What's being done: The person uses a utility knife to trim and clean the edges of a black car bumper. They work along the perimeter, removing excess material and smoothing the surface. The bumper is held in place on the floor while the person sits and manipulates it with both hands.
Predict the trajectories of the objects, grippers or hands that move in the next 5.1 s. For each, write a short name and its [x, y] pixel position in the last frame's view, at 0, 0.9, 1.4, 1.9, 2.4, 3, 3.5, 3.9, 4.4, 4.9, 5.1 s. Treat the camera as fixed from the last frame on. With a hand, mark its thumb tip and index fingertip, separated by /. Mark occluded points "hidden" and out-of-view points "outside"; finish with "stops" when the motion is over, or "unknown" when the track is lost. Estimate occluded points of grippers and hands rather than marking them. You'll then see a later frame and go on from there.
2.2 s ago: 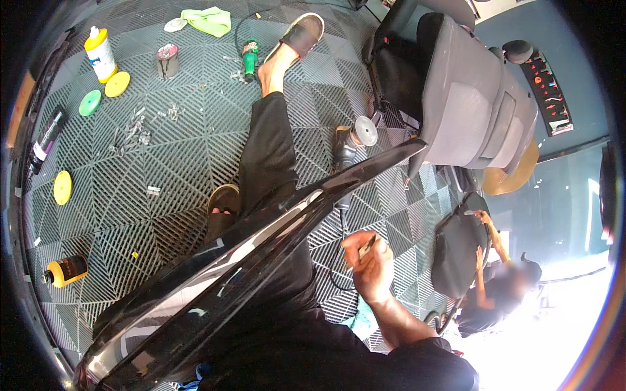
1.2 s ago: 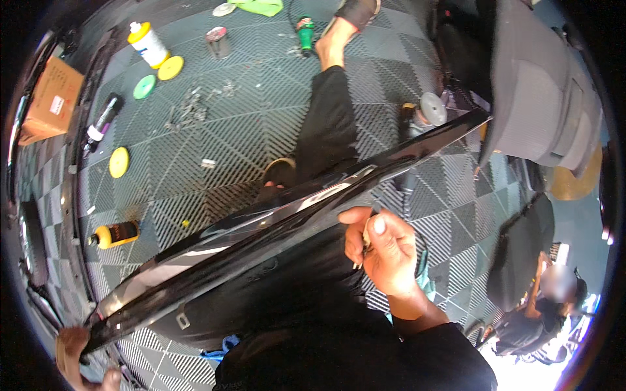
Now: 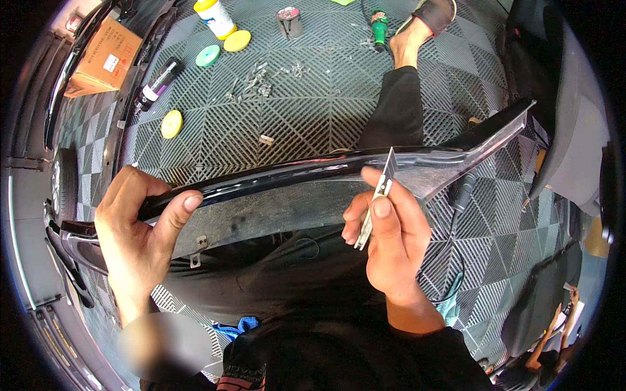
black car bumper panel: [284, 195] [186, 217] [184, 217] [193, 216] [198, 214] [218, 208] [218, 209] [219, 209] [220, 207] [230, 202] [239, 200]
white utility knife: [378, 195] [214, 207] [217, 203] [224, 201] [238, 200] [275, 186] [251, 195] [253, 193] [271, 185] [289, 183] [299, 181]
left hand: [198, 199]/[161, 194] [169, 202]/[164, 184] [181, 199]/[168, 186] [184, 197]/[167, 188] [183, 199]/[166, 191] [181, 197]/[163, 189] [181, 198]/[162, 190] [181, 196]/[163, 190] [179, 195]/[162, 189] stops
right hand: [378, 207]/[366, 174] [213, 226]/[218, 215] [214, 221]/[216, 213] [223, 217]/[222, 209] [235, 217]/[231, 210] [271, 205]/[262, 199] [250, 212]/[245, 203] [253, 209]/[250, 200] [268, 201]/[262, 195] [285, 200]/[277, 193] [296, 198]/[286, 193]

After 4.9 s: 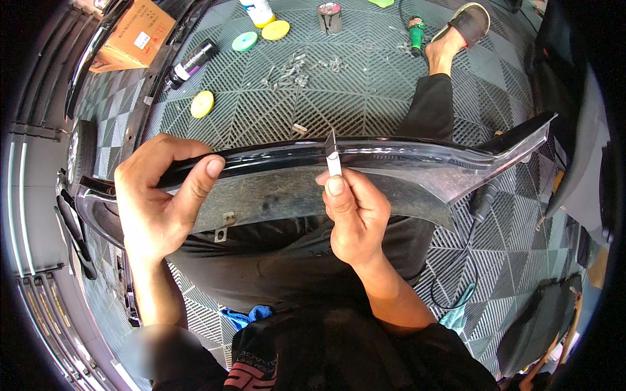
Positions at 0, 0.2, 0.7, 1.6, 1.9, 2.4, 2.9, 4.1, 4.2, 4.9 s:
black car bumper panel: [276, 176] [284, 175] [294, 173] [302, 172] [303, 172] [306, 172] [314, 169] [319, 169] [318, 168] [292, 185]
white utility knife: [335, 166] [343, 166] [361, 166] [364, 166] [355, 163] [373, 164] [402, 162] [428, 177] [372, 181] [425, 154]
right hand: [329, 183]/[320, 175] [340, 182]/[328, 177] [357, 181]/[343, 178] [361, 179]/[347, 178] [354, 178]/[340, 176] [371, 177]/[355, 178] [404, 174]/[381, 174] [417, 190]/[400, 185] [379, 192]/[370, 184] [445, 169]/[438, 150]

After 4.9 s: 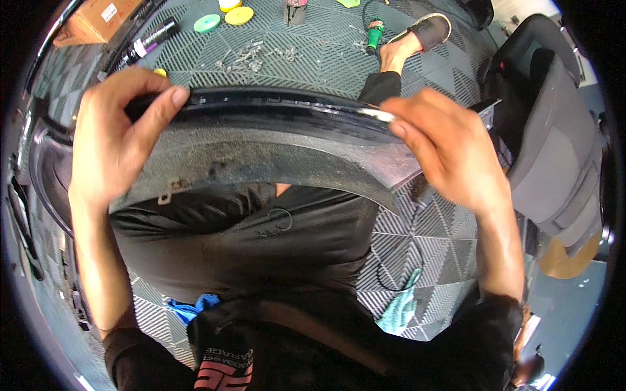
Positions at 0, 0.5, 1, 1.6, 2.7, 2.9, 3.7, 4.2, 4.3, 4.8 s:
black car bumper panel: [249, 135] [231, 138] [242, 136] [255, 132] [234, 130] [201, 139] [125, 161] [97, 179] [95, 181] [88, 187]
white utility knife: [379, 115] [329, 80] [362, 86] [398, 100] [425, 111] [397, 90] [289, 63] [196, 78] [139, 93] [65, 125]
left hand: [174, 96]/[159, 98] [187, 85]/[169, 84] [181, 84]/[164, 86] [180, 83]/[164, 87] [168, 91]/[167, 80] [159, 101]/[161, 81] [90, 126]/[76, 102] [73, 142]/[56, 100] [67, 145]/[55, 101] [50, 140]/[48, 103]
right hand: [398, 130]/[391, 112] [361, 85]/[342, 66] [399, 93]/[395, 82] [428, 113]/[418, 97] [447, 118]/[438, 103] [421, 98]/[411, 81] [259, 99]/[274, 79] [190, 98]/[194, 70] [142, 91]/[140, 73] [66, 112]/[62, 103]

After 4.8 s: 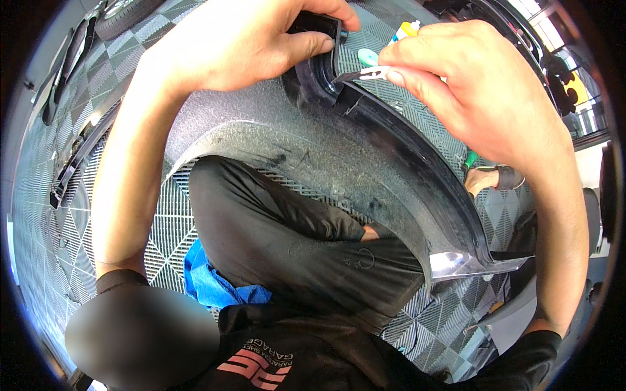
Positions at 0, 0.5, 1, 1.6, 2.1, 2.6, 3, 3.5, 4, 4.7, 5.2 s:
black car bumper panel: [328, 139] [332, 144] [338, 143] [332, 144] [335, 146] [334, 146] [336, 146] [337, 148] [342, 150] [358, 154] [359, 153]
white utility knife: [374, 73] [391, 93] [389, 80] [376, 79] [398, 95] [388, 84] [401, 92] [425, 111] [449, 135] [470, 168] [477, 191]
right hand: [402, 77]/[394, 60] [421, 98]/[411, 79] [414, 87]/[407, 68] [402, 82]/[396, 66] [424, 105]/[413, 84] [414, 92]/[402, 73] [426, 103]/[416, 82] [454, 121]/[444, 100] [473, 149]/[465, 127] [485, 180]/[483, 165] [491, 200]/[491, 186]

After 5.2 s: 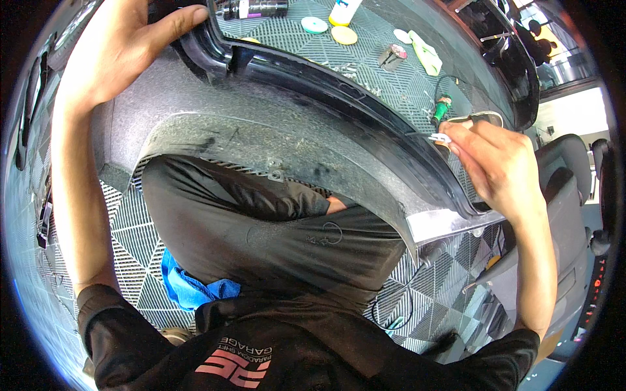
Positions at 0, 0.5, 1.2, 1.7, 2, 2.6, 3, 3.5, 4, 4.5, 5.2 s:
black car bumper panel: [274, 117] [240, 117] [235, 118] [247, 118] [254, 117] [252, 114] [234, 118] [231, 120] [234, 121] [240, 122] [231, 123]
white utility knife: [440, 139] [290, 23] [295, 35] [353, 61] [388, 83] [410, 65] [256, 31] [258, 37] [326, 41] [379, 90] [333, 50]
right hand: [460, 148]/[456, 131] [339, 29]/[310, 2] [334, 41]/[311, 16] [394, 67]/[374, 48] [423, 93]/[408, 71] [437, 83]/[421, 56] [304, 27]/[274, 13] [311, 35]/[282, 21] [364, 60]/[311, 37] [435, 106]/[389, 71] [366, 70]/[325, 43]

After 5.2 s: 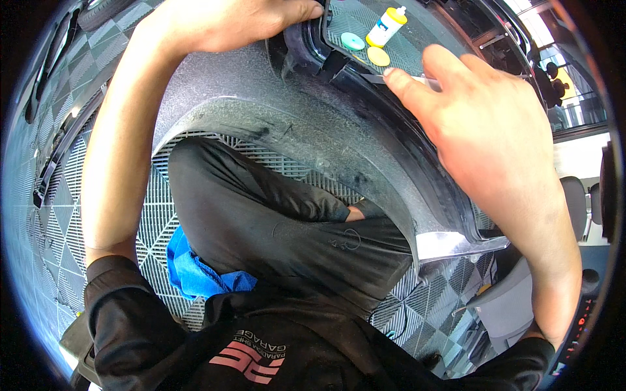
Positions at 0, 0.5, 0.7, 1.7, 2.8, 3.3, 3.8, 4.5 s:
black car bumper panel: [311, 117] [313, 119] [319, 120] [318, 109] [386, 143] [427, 189] [426, 204] [444, 210]
white utility knife: [416, 81] [452, 126] [462, 143] [336, 65] [458, 198] [474, 238] [511, 252] [490, 253]
left hand: [324, 16]/outside [322, 15]/outside [323, 18]/outside [308, 14]/outside [285, 9]/outside outside unknown
right hand: [437, 103]/[411, 74] [472, 146]/[448, 119] [482, 166]/[462, 140] [346, 69]/[350, 52] [451, 176]/[461, 173] [474, 225]/[482, 225] [512, 234]/[504, 237] [490, 236]/[489, 243]

